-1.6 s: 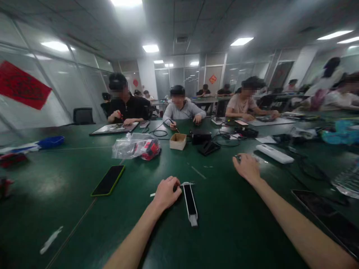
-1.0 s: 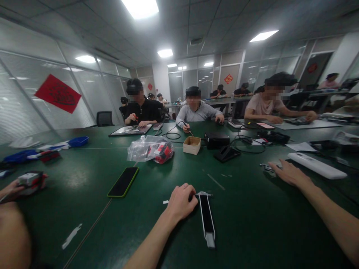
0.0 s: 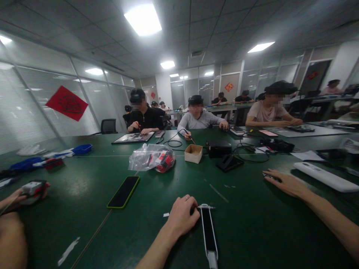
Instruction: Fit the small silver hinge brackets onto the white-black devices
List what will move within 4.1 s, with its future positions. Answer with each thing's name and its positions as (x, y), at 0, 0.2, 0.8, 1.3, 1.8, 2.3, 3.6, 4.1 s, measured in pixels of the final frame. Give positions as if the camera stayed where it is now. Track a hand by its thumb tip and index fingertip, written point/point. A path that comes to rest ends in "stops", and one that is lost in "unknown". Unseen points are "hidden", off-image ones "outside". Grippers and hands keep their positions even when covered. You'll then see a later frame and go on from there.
right hand: (267, 177)/(264, 171) (264, 178)/(260, 170) (260, 180)/(255, 173) (260, 179)/(255, 172) (256, 186)/(249, 177) (239, 212)/(230, 198) (248, 209)/(238, 200) (248, 211)/(239, 204)

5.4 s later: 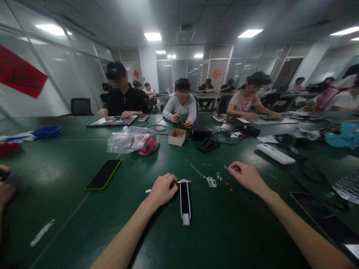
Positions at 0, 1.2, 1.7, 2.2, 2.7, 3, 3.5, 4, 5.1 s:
right hand: (229, 168)/(229, 171) (220, 176)/(218, 179) (194, 182)/(190, 182) stops

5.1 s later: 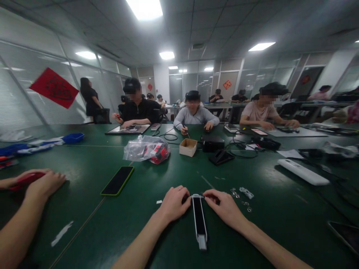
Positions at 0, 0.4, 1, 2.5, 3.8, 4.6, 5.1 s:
right hand: (205, 197)/(202, 197) (205, 197)/(201, 196) (204, 199)/(200, 196) (203, 200)/(200, 198) (236, 194)/(235, 195) (209, 196)/(205, 196) (207, 198)/(205, 197)

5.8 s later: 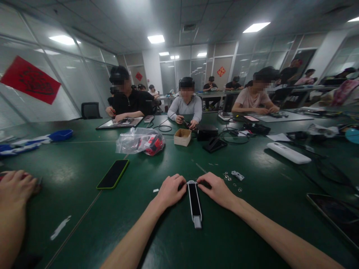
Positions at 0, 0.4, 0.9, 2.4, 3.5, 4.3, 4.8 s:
right hand: (200, 185)/(197, 184) (199, 185)/(196, 183) (198, 185)/(195, 184) (243, 189)/(240, 190) (202, 183)/(198, 184) stops

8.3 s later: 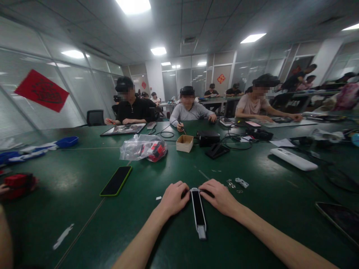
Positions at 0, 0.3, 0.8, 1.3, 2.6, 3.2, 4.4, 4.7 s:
right hand: (202, 192)/(198, 191) (202, 192)/(199, 191) (202, 192)/(199, 191) (204, 194)/(200, 189) (232, 183)/(233, 186) (207, 189)/(205, 191) (204, 193)/(202, 191) (203, 193)/(201, 191)

